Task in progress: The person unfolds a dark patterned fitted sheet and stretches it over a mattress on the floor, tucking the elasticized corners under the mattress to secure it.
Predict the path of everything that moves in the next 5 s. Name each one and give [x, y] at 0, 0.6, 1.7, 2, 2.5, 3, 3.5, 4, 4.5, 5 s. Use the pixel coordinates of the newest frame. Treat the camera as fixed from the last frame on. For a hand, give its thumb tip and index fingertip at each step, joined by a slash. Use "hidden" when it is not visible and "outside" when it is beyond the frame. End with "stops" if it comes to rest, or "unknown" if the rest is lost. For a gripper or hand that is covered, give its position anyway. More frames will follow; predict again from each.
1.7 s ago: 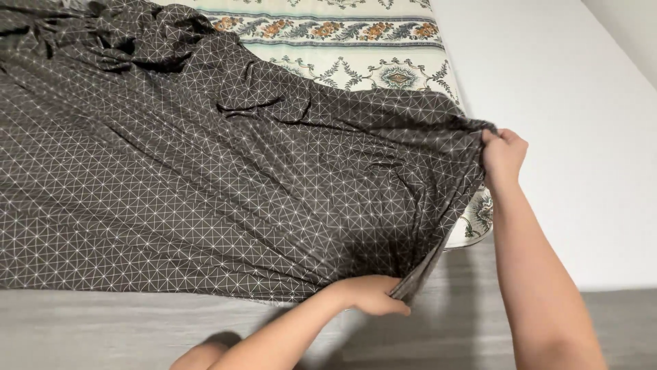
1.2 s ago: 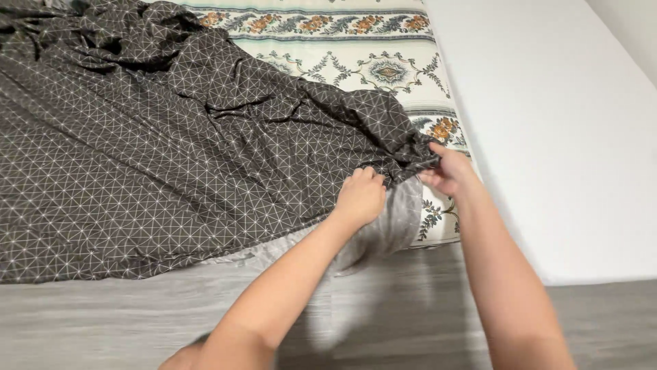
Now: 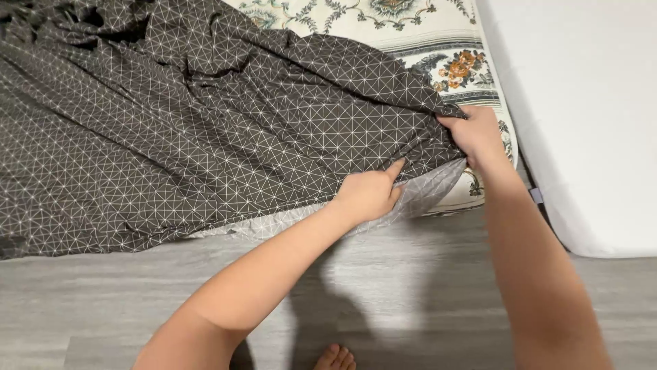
dark patterned fitted sheet: [185, 123] [201, 126] [232, 119] [261, 122] [273, 120] [255, 121] [261, 128] [271, 132] [286, 115] [254, 113]
left hand: [398, 190]/[399, 157] [405, 167]/[400, 156] [436, 233]/[448, 196] [428, 233]/[441, 207] [479, 184]/[481, 157] [466, 228]/[469, 226] [453, 217]/[488, 164] [463, 219]/[494, 165] [457, 214]/[489, 156] [415, 222]/[431, 176]
right hand: [439, 118]/[436, 116] [459, 107]/[444, 112] [540, 109]/[521, 99] [508, 150]/[498, 144] [504, 156]/[495, 153] [480, 188]/[484, 185] [484, 183]/[483, 175] [491, 186]/[481, 169] [498, 175]/[484, 160] [493, 202]/[495, 196]

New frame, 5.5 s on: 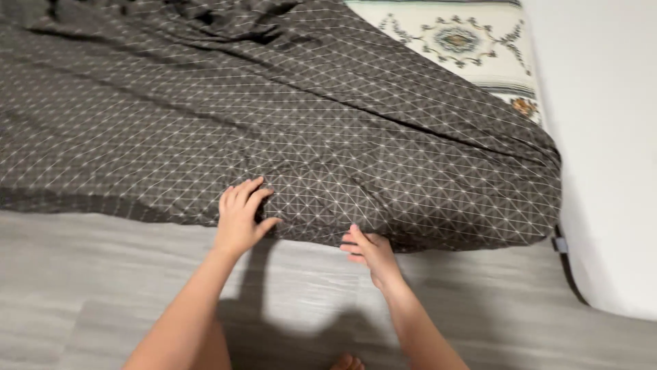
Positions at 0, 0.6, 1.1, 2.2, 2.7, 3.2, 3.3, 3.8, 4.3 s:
dark patterned fitted sheet: [257, 123] [247, 134] [257, 143] [242, 126] [226, 124] [170, 102] stops
left hand: [282, 220]/[273, 192] [215, 230]/[215, 228] [206, 235]/[204, 241] [180, 165]/[157, 156] [169, 175]/[143, 149] outside outside unknown
right hand: [357, 231]/[350, 236] [338, 246]/[335, 239] [331, 242]/[328, 240] [291, 131]/[304, 105] [371, 86]/[396, 68] [52, 70]/[86, 34] outside unknown

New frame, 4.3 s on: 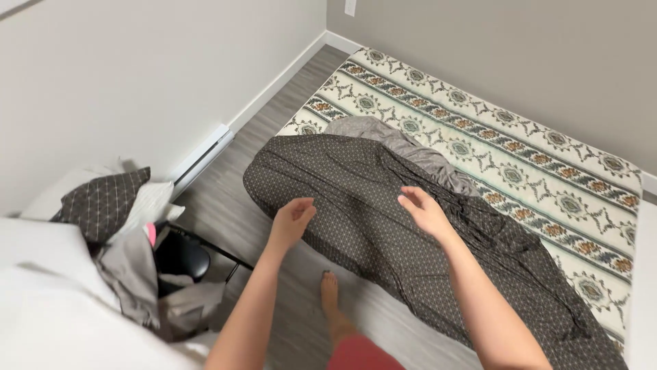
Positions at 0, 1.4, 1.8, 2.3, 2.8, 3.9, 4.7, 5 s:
dark patterned fitted sheet: [421, 236] [421, 236] [421, 236] [421, 236] [421, 236] [421, 236] [315, 194] [325, 184]
left hand: [312, 209]/[311, 200] outside outside outside outside [365, 98]/[366, 104] [372, 148]/[369, 153] [378, 128]/[376, 127]
right hand: [401, 199]/[403, 190] outside outside outside outside [336, 95]/[335, 103] [339, 120]/[335, 135] [342, 130]/[337, 138]

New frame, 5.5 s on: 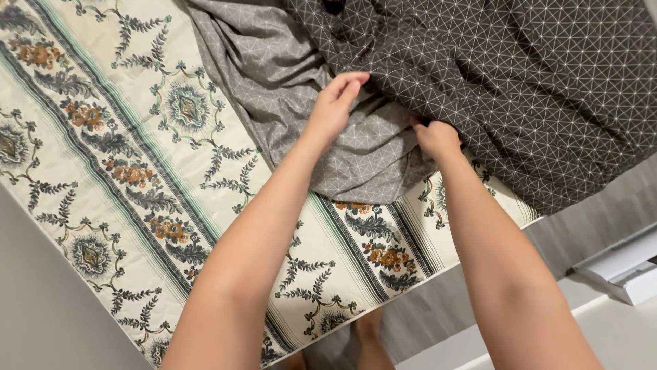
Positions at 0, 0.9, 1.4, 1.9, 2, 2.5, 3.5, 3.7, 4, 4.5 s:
dark patterned fitted sheet: [462, 82] [16, 197] outside outside outside outside outside outside outside outside
left hand: [357, 85]/[365, 77] [162, 275]/[168, 275] outside outside outside outside outside outside outside outside
right hand: [412, 125]/[426, 134] [219, 368]/[211, 320] outside outside outside outside outside outside outside outside

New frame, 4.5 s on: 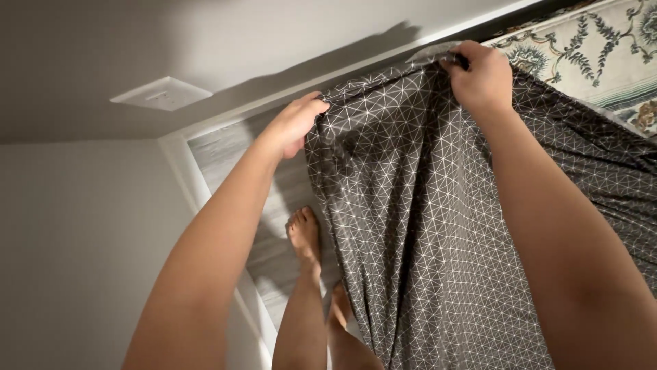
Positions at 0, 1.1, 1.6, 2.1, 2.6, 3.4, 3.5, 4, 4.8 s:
dark patterned fitted sheet: [472, 226] [484, 236] [464, 216] [432, 195] [430, 192] [433, 195] [431, 197] [411, 191] [414, 189]
left hand: [327, 108]/[325, 98] [333, 114]/[341, 113] [342, 101]/[350, 102] [342, 96]/[335, 94] [328, 110]/[326, 105] [315, 115]/[313, 120] [314, 114]/[315, 119] [313, 114]/[323, 127] [328, 129]/[335, 136]
right hand: [446, 64]/[451, 55] [379, 160]/[387, 126] [416, 124]/[411, 128] [425, 104]/[434, 108] [374, 121]/[387, 99] [388, 83]/[392, 76] [383, 84]/[387, 75] [368, 85]/[384, 80] [380, 87]/[389, 76]

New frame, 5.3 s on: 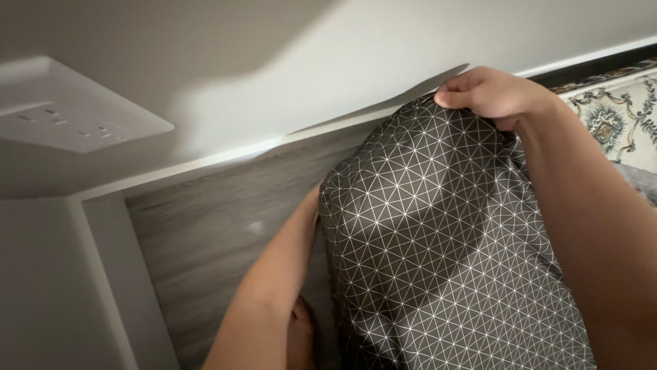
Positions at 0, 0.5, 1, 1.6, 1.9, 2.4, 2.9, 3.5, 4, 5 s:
dark patterned fitted sheet: [467, 252] [476, 241] [472, 245] [489, 253] [489, 255] [490, 249] [500, 260] [517, 258] [522, 249] [557, 242]
left hand: [356, 174]/[366, 181] [347, 171]/[355, 176] [338, 168]/[340, 162] [357, 158]/[345, 160] [353, 155]/[343, 162] [361, 154]/[346, 163] [334, 166]/[331, 178] [318, 184]/[344, 202] [321, 214]/[349, 233] [602, 153]/[570, 86]
right hand: [436, 98]/[439, 94] [531, 94]/[528, 83] [461, 121]/[469, 108] [527, 112]/[542, 94] [547, 127]/[565, 109] [560, 91]/[578, 69] [444, 180]/[441, 139] [355, 202]/[378, 160] [349, 176]/[383, 167] [640, 138]/outside

